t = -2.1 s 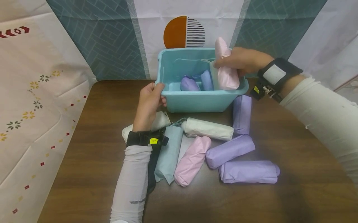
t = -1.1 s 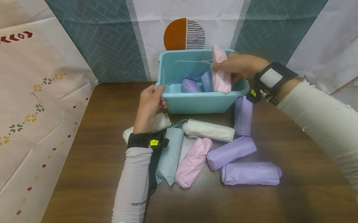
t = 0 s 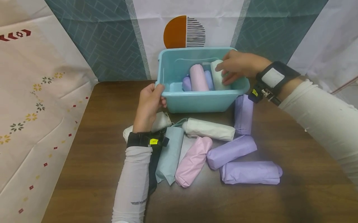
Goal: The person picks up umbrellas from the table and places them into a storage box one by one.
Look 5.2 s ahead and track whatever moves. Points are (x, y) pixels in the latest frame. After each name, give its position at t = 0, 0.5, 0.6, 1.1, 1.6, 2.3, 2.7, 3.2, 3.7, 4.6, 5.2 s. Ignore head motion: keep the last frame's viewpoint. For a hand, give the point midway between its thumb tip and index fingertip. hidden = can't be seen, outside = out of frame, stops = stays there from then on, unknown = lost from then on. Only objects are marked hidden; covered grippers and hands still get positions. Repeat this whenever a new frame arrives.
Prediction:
purple folded umbrella: (243, 115) (243, 115) (243, 115) (243, 115) (243, 115) (243, 115) (244, 115) (244, 115) (247, 114) (252, 113) (254, 113)
right hand: (217, 68) (222, 62) (223, 62) (239, 62) (252, 73) (256, 96) (247, 102) (247, 103) (246, 104) (253, 100) (256, 100)

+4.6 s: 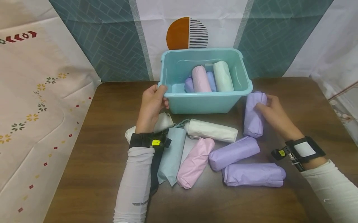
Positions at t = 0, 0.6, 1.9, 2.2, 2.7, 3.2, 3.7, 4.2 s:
purple folded umbrella: (255, 115) (257, 115) (263, 115) (263, 114) (263, 114) (270, 105) stops
right hand: (256, 101) (259, 101) (262, 103) (263, 103) (264, 102) (274, 94) (273, 101) (268, 105)

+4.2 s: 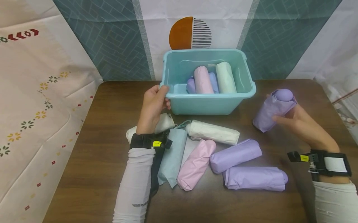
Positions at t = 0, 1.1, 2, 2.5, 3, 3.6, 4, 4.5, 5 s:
purple folded umbrella: (274, 110) (270, 111) (274, 111) (283, 109) (282, 108) (282, 105) (283, 99) (282, 92) (280, 88)
right hand: (272, 108) (259, 112) (262, 113) (274, 104) (275, 101) (275, 99) (276, 93) (274, 86) (271, 81)

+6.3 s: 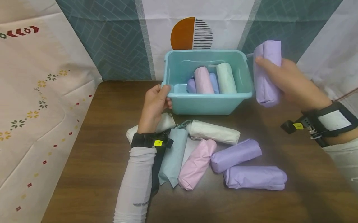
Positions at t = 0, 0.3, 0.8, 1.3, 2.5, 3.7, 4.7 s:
purple folded umbrella: (268, 73) (262, 72) (257, 70) (248, 67) (230, 70) (204, 82) (204, 82)
right hand: (261, 64) (255, 64) (248, 65) (239, 66) (221, 67) (220, 66) (230, 65)

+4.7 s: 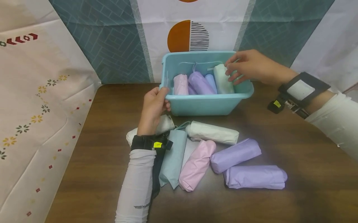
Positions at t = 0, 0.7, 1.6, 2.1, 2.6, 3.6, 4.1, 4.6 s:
purple folded umbrella: (256, 177) (256, 177) (256, 177) (256, 177) (256, 177) (256, 177) (255, 176) (257, 170)
right hand: (226, 66) (242, 67) (257, 93) (265, 114) (270, 135) (261, 165) (260, 172) (261, 164)

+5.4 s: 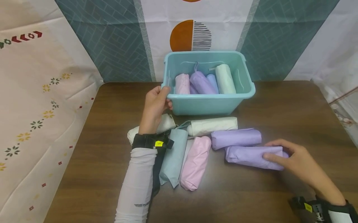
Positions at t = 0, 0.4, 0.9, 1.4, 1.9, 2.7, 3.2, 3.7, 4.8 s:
purple folded umbrella: (257, 157) (261, 151) (274, 148) (272, 146) (269, 150) (263, 144) (262, 143) (261, 140) (283, 128)
right hand: (266, 151) (273, 142) (285, 135) (276, 132) (267, 142) (263, 143) (254, 146) (255, 140) (277, 120)

